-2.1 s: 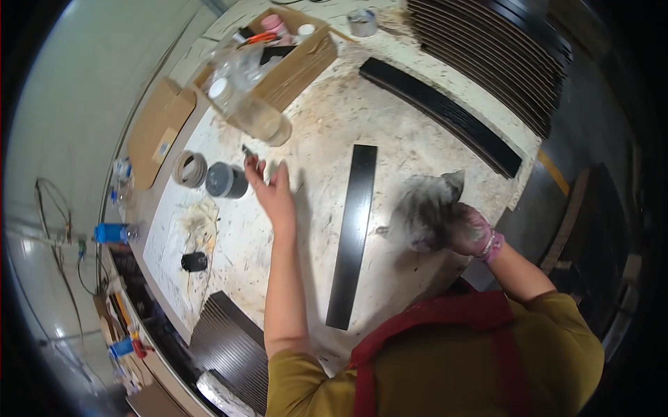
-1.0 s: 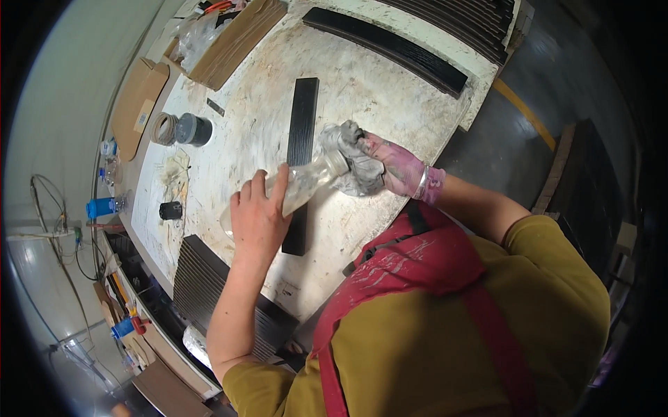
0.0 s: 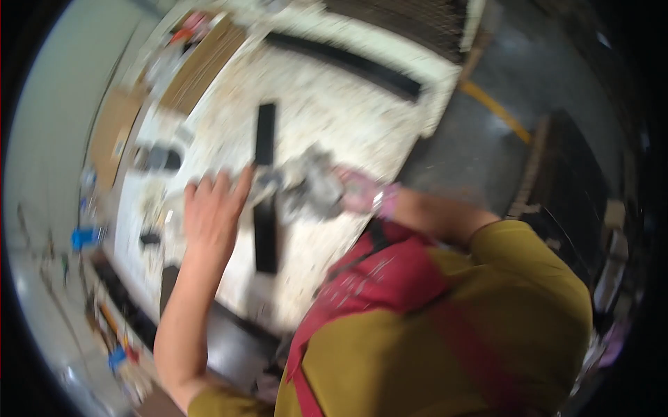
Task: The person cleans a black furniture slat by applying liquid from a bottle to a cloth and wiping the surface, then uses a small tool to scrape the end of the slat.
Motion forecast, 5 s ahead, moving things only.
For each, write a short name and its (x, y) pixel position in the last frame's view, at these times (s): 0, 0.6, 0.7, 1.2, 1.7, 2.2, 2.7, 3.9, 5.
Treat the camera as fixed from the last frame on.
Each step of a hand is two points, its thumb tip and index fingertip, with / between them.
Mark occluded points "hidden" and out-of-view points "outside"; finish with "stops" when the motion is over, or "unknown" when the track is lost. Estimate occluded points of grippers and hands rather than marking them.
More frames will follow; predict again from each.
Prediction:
clear plastic bottle with white cap: (248, 192) (215, 126) (209, 114) (198, 88) (197, 114) stops
stained gray cloth: (310, 186) (307, 184) (288, 149) (356, 170) (323, 112) (243, 164) (262, 191) (269, 90) (265, 218)
black furniture slat: (264, 188) (264, 188) (264, 188) (264, 188) (264, 188) (278, 195) (281, 202) (282, 188) (280, 187)
left hand: (227, 197)/(244, 165) (250, 207)/(255, 171) (243, 185)/(233, 145) (204, 90)/(177, 86) (253, 270)/(231, 263) (286, 269)/(245, 269) (288, 272)/(251, 267) (293, 274)/(258, 267) (292, 269)/(250, 265)
right hand: (324, 166)/(315, 171) (311, 155)/(300, 164) (289, 182)/(280, 161) (382, 154)/(351, 152) (341, 95)/(323, 90) (249, 174)/(252, 179) (274, 177)/(266, 173) (272, 98)/(274, 87) (280, 217)/(270, 210)

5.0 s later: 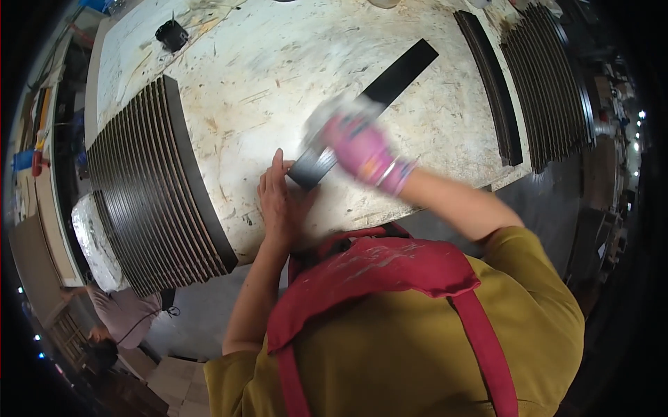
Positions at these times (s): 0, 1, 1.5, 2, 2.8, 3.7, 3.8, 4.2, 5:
stained gray cloth: (334, 121) (468, 110) (475, 199) (344, 88) (359, 46) (373, 50) (385, 68) (430, 83) (430, 83)
black furniture slat: (365, 108) (387, 141) (336, 130) (322, 136) (313, 131) (306, 125) (300, 122) (390, 91) (497, 79)
left hand: (309, 189)/(279, 151) (306, 190)/(292, 162) (256, 200)/(277, 201) (267, 208)/(295, 204) (256, 210)/(283, 204) (256, 196)/(280, 185) (258, 204)/(268, 186) (307, 230)/(316, 202) (191, 197)/(163, 177)
right hand: (351, 134)/(346, 118) (468, 106)/(470, 110) (470, 193)/(468, 187) (345, 110)/(338, 104) (371, 54)/(372, 47) (381, 52)/(384, 47) (392, 74)/(396, 65) (378, 154)/(337, 102) (499, 100)/(517, 87)

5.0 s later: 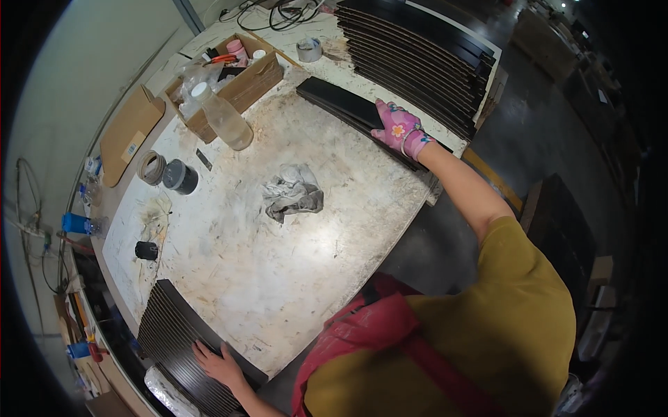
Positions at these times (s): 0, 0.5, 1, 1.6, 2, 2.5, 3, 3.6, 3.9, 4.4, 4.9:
clear plastic bottle with white cap: (224, 118) (224, 118) (224, 118) (224, 118) (224, 118) (224, 118) (224, 118) (224, 118) (224, 118) (223, 110) (250, 199)
stained gray cloth: (292, 193) (292, 193) (298, 186) (248, 289) (247, 234) (241, 196) (269, 234) (298, 227) (318, 192) (331, 181) (321, 192)
black furniture slat: (205, 333) (204, 338) (254, 254) (261, 254) (265, 259) (262, 257) (253, 255) (252, 249) stops
left hand: (221, 347)/(196, 342) (206, 347)/(191, 344) (251, 281)/(241, 272) (280, 325)/(244, 322) (281, 324)/(248, 321) (278, 323)/(244, 319) (272, 311)/(245, 299) (266, 216)/(277, 214) (228, 152)/(209, 143) (239, 134)/(216, 120) (225, 218)/(243, 179)
right hand: (375, 131)/(380, 101) (337, 158)/(338, 119) (297, 197)/(291, 180) (255, 288)/(254, 282) (253, 223)/(248, 222) (249, 204)/(246, 202) (265, 214)/(261, 222) (321, 198)/(302, 203) (336, 183)/(319, 191) (348, 166)/(328, 170) (330, 172)/(313, 175)

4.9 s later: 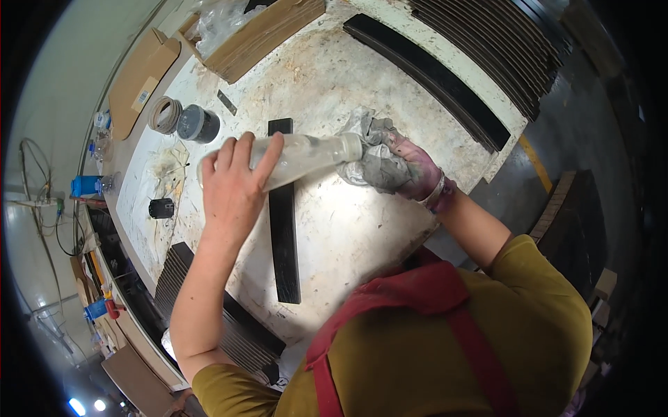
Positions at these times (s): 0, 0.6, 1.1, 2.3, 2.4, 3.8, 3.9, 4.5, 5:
clear plastic bottle with white cap: (286, 160) (281, 151) (258, 79) (253, 75) stops
stained gray cloth: (374, 154) (371, 154) (339, 72) (274, 227) (272, 245) (273, 163) (273, 159) (273, 152) (311, 101)
black furniture slat: (282, 213) (282, 213) (282, 213) (295, 215) (291, 212) (302, 209) (301, 208) stops
left hand: (253, 181)/(278, 135) (249, 161)/(285, 125) (263, 88)/(238, 58) (308, 289)/(261, 289) (307, 287)/(261, 288) (307, 294)/(270, 291) (307, 295)/(269, 292) (307, 295)/(273, 291) (307, 294)/(276, 286)
right hand: (384, 130)/(363, 132) (382, 128)/(356, 132) (381, 52)/(351, 48) (295, 252)/(281, 252) (296, 260)/(281, 259) (288, 180)/(274, 173) (287, 179)/(274, 170) (282, 173)/(278, 164) (297, 95)/(297, 85)

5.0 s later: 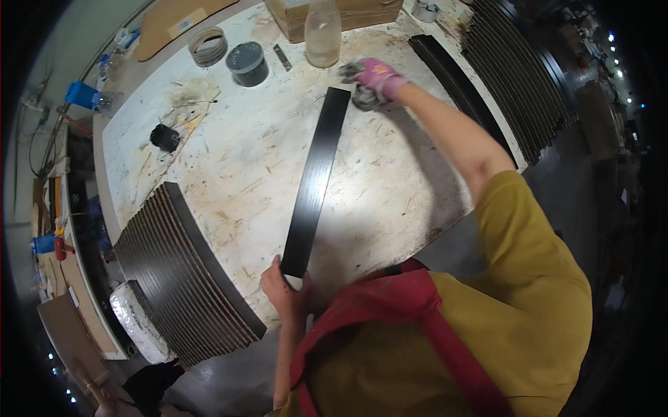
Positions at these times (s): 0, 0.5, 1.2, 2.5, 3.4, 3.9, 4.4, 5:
stained gray cloth: (361, 89) (361, 118) (285, 127) (265, 225) (352, 139) (278, 252) (337, 187) (314, 200)
black furniture slat: (315, 179) (292, 183) (297, 195) (299, 190) (283, 196) (295, 192) (286, 188) (299, 181)
left hand: (301, 274)/(274, 256) (266, 266)/(289, 256) (277, 282)/(296, 271) (276, 275)/(295, 261) (250, 273)/(272, 259) (277, 269)/(284, 256) (271, 256)/(271, 249) (314, 273)/(280, 254)
right hand: (353, 77)/(353, 70) (356, 92)/(345, 89) (291, 154)/(283, 150) (280, 250)/(263, 232) (359, 138)/(353, 114) (306, 265)/(281, 258) (334, 183)/(328, 170) (326, 207)/(312, 197)

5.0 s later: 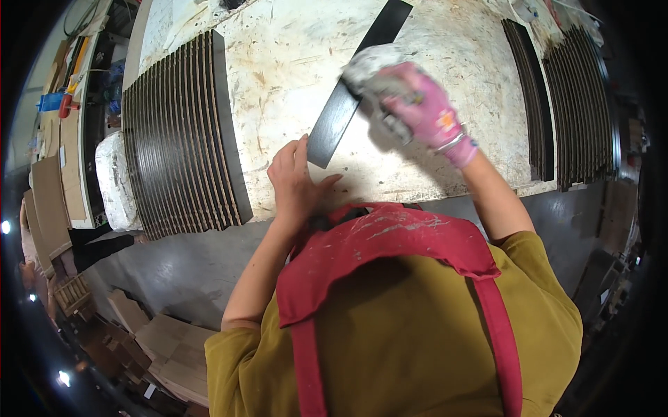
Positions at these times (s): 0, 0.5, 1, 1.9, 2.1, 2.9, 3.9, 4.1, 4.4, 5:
stained gray cloth: (377, 89) (329, 129) (385, 35) (382, 42) (448, 36) (458, 57) (455, 61) (459, 66) stops
black furniture slat: (355, 80) (357, 85) (358, 95) (352, 98) (353, 94) (356, 79) (375, 91) stops
left hand: (330, 177)/(306, 138) (334, 165)/(311, 139) (314, 185)/(296, 159) (308, 185)/(291, 160) (306, 183)/(290, 158) (391, 52)/(380, 20) (405, 86)/(410, 54) (410, 87)/(412, 58) (406, 91)/(406, 61) (410, 87)/(408, 56)
right hand: (386, 101)/(375, 85) (347, 154)/(333, 147) (389, 53)/(379, 44) (384, 51)/(385, 46) (438, 31)/(440, 29) (463, 54)/(470, 48) (485, 67)/(487, 52) (539, 36)/(538, 35) (528, 13)/(535, 11) (518, 20)/(512, 17)

